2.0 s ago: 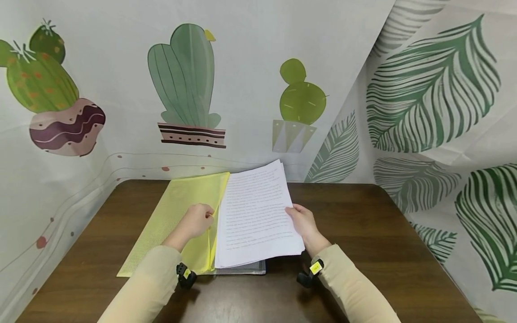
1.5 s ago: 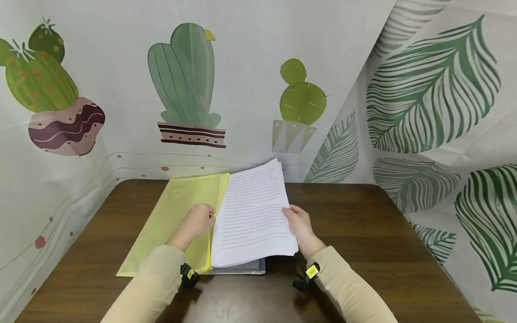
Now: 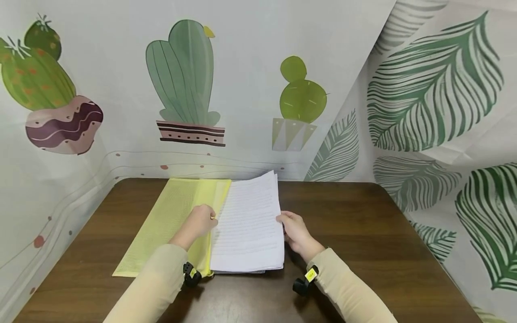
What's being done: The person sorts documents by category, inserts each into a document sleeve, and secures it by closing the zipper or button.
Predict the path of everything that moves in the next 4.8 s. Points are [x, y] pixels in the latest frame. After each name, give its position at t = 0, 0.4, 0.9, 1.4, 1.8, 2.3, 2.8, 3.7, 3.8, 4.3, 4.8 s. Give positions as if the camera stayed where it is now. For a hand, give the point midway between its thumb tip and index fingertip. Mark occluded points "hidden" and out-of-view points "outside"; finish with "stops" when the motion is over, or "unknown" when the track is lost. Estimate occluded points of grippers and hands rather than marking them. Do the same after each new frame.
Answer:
stack of white printed papers: [249, 224] [248, 224] [248, 222] [246, 223] [246, 225] [246, 223] [244, 223] [240, 223] stops
right hand: [276, 217] [276, 221] [276, 220] [274, 220] [273, 223] [274, 221] [272, 220] [268, 220] stops

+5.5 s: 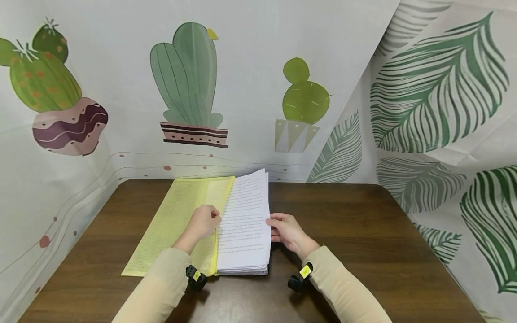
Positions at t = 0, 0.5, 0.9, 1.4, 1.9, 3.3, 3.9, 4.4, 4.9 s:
right hand: [265, 220] [263, 220] [261, 220] [260, 220] [259, 220] [254, 219] [251, 219] stops

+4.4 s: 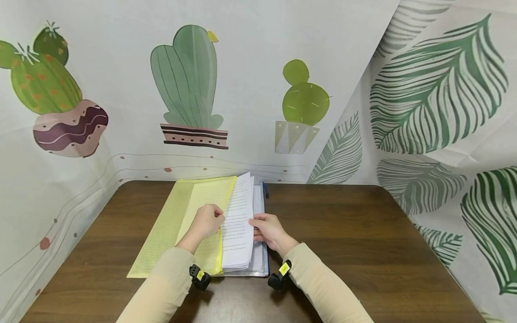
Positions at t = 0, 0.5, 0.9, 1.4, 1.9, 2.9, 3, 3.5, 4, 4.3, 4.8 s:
right hand: [249, 221] [248, 221] [246, 221] [243, 220] [240, 221] [240, 221] stops

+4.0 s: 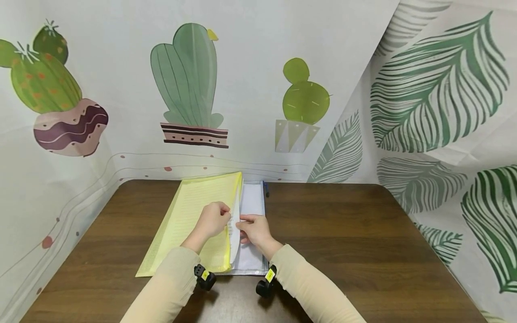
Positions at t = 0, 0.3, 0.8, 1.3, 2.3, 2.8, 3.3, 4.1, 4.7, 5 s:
left hand: [229, 213] [229, 212] [230, 212] [232, 212] [236, 217] [236, 214] [237, 216] [232, 211] [228, 218] [230, 234]
right hand: [238, 221] [239, 223] [239, 223] [237, 225] [243, 225] [244, 225] [244, 242] [239, 270] [236, 269] [235, 268]

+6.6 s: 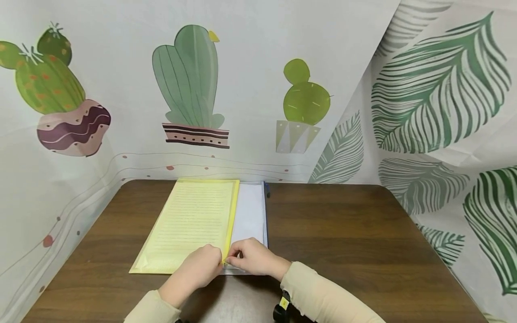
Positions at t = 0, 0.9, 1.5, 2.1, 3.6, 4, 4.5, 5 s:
right hand: [229, 263] [231, 258] [232, 257] [229, 255] [230, 248] [231, 244] [232, 241] [232, 236]

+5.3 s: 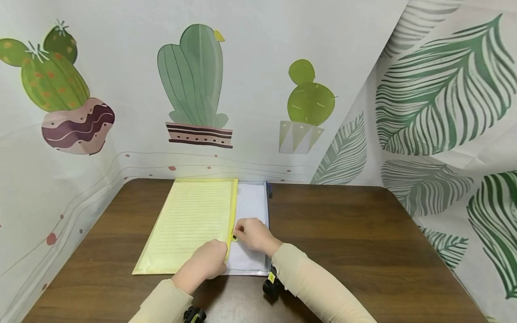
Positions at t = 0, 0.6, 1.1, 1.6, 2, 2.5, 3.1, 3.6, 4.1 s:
right hand: [235, 235] [236, 231] [236, 228] [236, 223] [237, 221] [237, 216] [238, 213] [238, 212] [239, 208]

